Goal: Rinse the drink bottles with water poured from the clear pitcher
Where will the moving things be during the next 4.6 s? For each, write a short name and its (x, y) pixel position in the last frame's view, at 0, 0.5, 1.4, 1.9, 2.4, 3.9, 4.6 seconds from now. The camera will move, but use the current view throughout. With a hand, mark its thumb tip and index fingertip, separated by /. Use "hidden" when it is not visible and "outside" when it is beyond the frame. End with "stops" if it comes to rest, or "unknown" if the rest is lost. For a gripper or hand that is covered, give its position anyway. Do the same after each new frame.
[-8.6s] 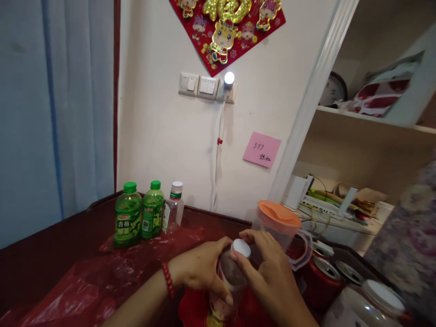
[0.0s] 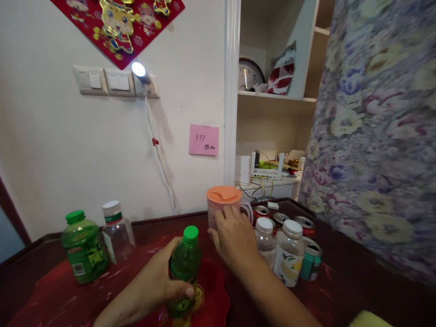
green plastic drink bottle: (184, 275) (181, 272) (180, 275) (178, 275) (175, 276) (166, 247) (180, 280)
green bottle cap: (191, 233) (185, 230) (186, 231) (184, 230) (182, 229) (201, 241) (230, 310)
clear pitcher with orange lid: (223, 211) (223, 216) (218, 217) (215, 221) stops
left hand: (196, 291)/(196, 244) (190, 285)/(193, 239) (189, 290)/(194, 244) (189, 289)/(192, 248) (186, 289)/(187, 250) (169, 261)/(175, 225) (190, 293)/(189, 255)
right hand: (214, 228)/(215, 219) (224, 217)/(229, 195) (227, 217)/(223, 202) (225, 212)/(228, 210) (223, 217)/(228, 219) (194, 245)/(192, 232) (241, 316)/(224, 314)

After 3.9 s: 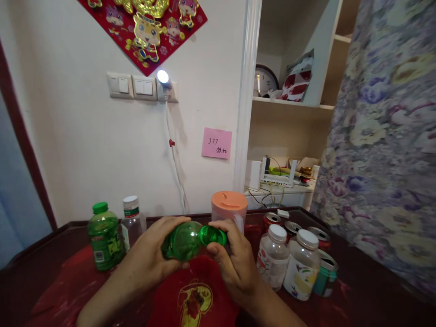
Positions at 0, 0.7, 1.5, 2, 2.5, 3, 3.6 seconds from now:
green plastic drink bottle: (184, 242) (193, 275) (191, 268) (190, 271) (184, 277) stops
green bottle cap: (219, 238) (243, 309) (244, 324) stops
clear pitcher with orange lid: (228, 217) (228, 217) (225, 224) (217, 216) (223, 221) (231, 227) (225, 226)
left hand: (184, 256)/(190, 222) (203, 288)/(201, 252) (200, 281)/(197, 247) (198, 288)/(196, 249) (192, 299)/(192, 253) (189, 301)/(190, 255) (189, 301)/(189, 256)
right hand: (212, 242)/(210, 229) (251, 319)/(235, 314) (234, 223)/(234, 229) (239, 190)/(245, 202) unknown

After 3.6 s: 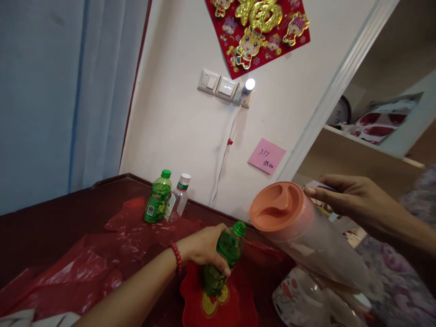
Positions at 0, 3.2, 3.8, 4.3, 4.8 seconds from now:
right hand: (306, 189)/(310, 200) (300, 185)/(307, 193) stops

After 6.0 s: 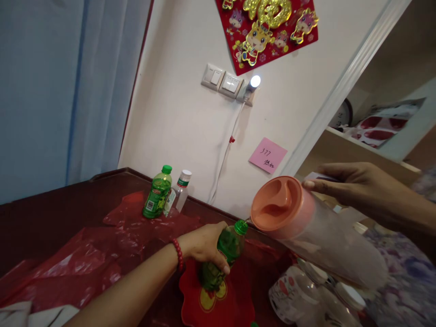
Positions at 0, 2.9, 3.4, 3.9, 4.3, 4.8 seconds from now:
clear pitcher with orange lid: (317, 232) hidden hidden (313, 233) (314, 234) (310, 201)

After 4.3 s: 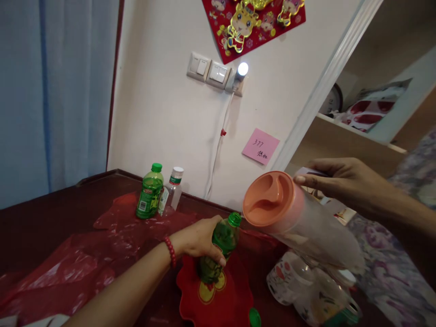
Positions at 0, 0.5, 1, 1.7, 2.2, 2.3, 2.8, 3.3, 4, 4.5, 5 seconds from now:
green plastic drink bottle: (219, 249) (221, 246) (224, 244) (225, 243) (226, 243) (226, 242) (227, 242) (227, 248) stops
green bottle cap: (255, 317) (255, 317) (255, 317) (255, 317) (255, 317) (255, 317) (267, 270) (246, 219) (243, 225) (241, 221) (245, 223)
clear pitcher with orange lid: (302, 223) (295, 190) (254, 200) (244, 214) (245, 210) stops
left hand: (224, 266)/(225, 233) (226, 266)/(227, 232) (229, 261)/(230, 231) (232, 258)/(234, 224) (233, 258)/(235, 227) (233, 259)/(235, 227) (235, 256)/(236, 223) (236, 268)/(237, 232) (234, 273)/(235, 236) (229, 264)/(232, 234) (231, 267)/(235, 235)
right hand: (295, 176)/(301, 186) (315, 151)/(315, 159) (282, 178)/(279, 192) (265, 214)/(267, 212) (265, 313)/(261, 281) outside/(258, 300) (274, 285)/(264, 264) (251, 231)/(245, 211) (248, 233)/(245, 225) (240, 226)/(246, 221) (250, 231)/(239, 223)

